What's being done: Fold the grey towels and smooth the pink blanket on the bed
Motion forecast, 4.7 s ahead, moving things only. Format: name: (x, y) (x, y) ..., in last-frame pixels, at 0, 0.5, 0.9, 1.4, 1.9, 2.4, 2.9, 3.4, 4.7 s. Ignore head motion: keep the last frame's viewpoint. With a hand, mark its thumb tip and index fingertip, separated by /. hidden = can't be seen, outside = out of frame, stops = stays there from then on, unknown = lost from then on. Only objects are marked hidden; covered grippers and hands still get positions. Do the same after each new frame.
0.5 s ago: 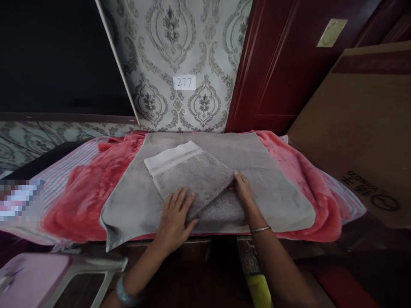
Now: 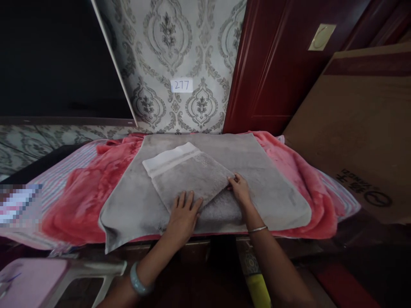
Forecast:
left hand: (195, 212)/(202, 199) (195, 207)/(209, 196) (194, 210)/(208, 204) (197, 206)/(206, 201) (198, 201)/(203, 200) (200, 198)/(202, 198) (200, 197)/(202, 196) (200, 197)/(202, 196) (201, 202)/(209, 190)
right hand: (228, 177)/(228, 177) (229, 176)/(229, 173) (229, 176)/(229, 173) (229, 176)/(228, 173) (229, 177)/(230, 172) (219, 196)/(215, 183) (219, 194)/(215, 195) (215, 197)/(210, 197) (209, 203)/(204, 202)

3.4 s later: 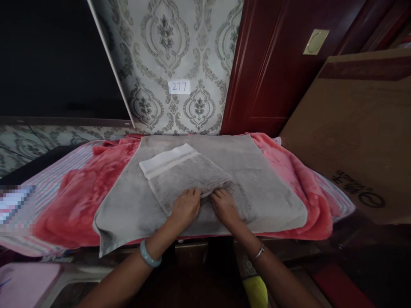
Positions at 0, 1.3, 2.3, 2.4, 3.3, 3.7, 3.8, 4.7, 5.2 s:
left hand: (196, 199)/(198, 198) (197, 203)/(205, 192) (195, 201)/(205, 191) (195, 203)/(205, 193) (196, 209)/(205, 196) (178, 182)/(178, 174) (173, 177)/(173, 169) (167, 152)/(163, 154) (167, 149)/(165, 151)
right hand: (211, 198)/(207, 199) (206, 205)/(200, 203) (209, 183)/(213, 180) (207, 185)/(212, 182) (212, 186)/(219, 185) (210, 187)/(217, 184) (210, 187)/(217, 184) (207, 186)/(210, 188) (207, 186)/(210, 189)

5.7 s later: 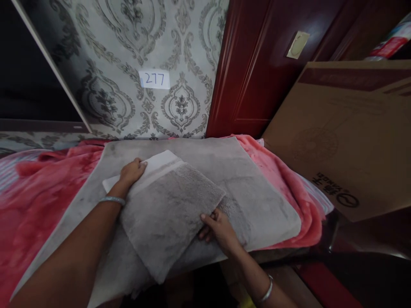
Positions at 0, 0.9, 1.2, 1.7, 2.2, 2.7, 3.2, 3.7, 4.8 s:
left hand: (144, 163)/(141, 163) (204, 236)/(208, 210) (193, 227)/(191, 202) (192, 233)/(191, 209) (166, 224)/(168, 209) unknown
right hand: (199, 213)/(204, 211) (222, 205)/(225, 187) (194, 201)/(192, 184) (193, 204)/(192, 187) (188, 185)/(189, 172) (179, 188)/(182, 175) (190, 201)/(193, 186) (173, 207)/(176, 189) (186, 199)/(191, 183)

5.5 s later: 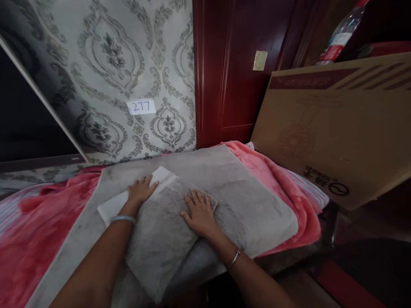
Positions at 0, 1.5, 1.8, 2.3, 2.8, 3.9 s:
folded grey towel with white border: (160, 225) (160, 225) (160, 225) (155, 226) (153, 229) (165, 214)
left hand: (156, 181)/(151, 175) (169, 222)/(171, 205) (169, 224)/(171, 206) unknown
right hand: (181, 212)/(185, 195) (201, 213)/(201, 196) (207, 204)/(210, 194) (206, 196)/(205, 199) (191, 223)/(196, 206) (197, 210)/(200, 189)

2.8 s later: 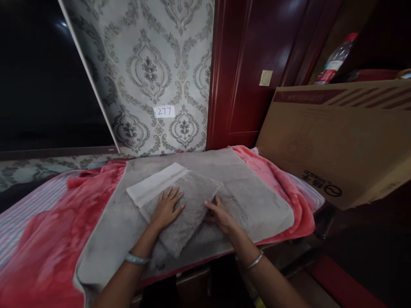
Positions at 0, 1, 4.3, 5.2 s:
folded grey towel with white border: (175, 204) (182, 196) (191, 216) (186, 218)
left hand: (183, 205)/(184, 193) (148, 218)/(159, 213) (152, 188)/(148, 192) (150, 190)/(144, 191)
right hand: (205, 202)/(207, 193) (210, 191)/(212, 178) unknown

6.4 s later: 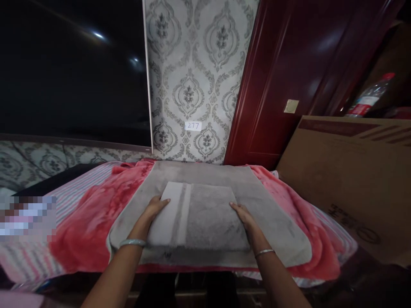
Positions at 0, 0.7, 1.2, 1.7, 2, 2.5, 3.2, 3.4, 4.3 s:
folded grey towel with white border: (197, 214) (198, 217) (195, 210) (195, 213) (197, 214) (208, 204) (205, 217) (204, 215) (199, 216)
right hand: (228, 204)/(227, 208) (231, 204)/(228, 208) (229, 199)/(226, 204) (230, 200)/(227, 203) (227, 201)/(227, 200) (255, 210)/(251, 205) (257, 234)/(262, 229) (257, 224)/(259, 215) (226, 205)/(228, 197)

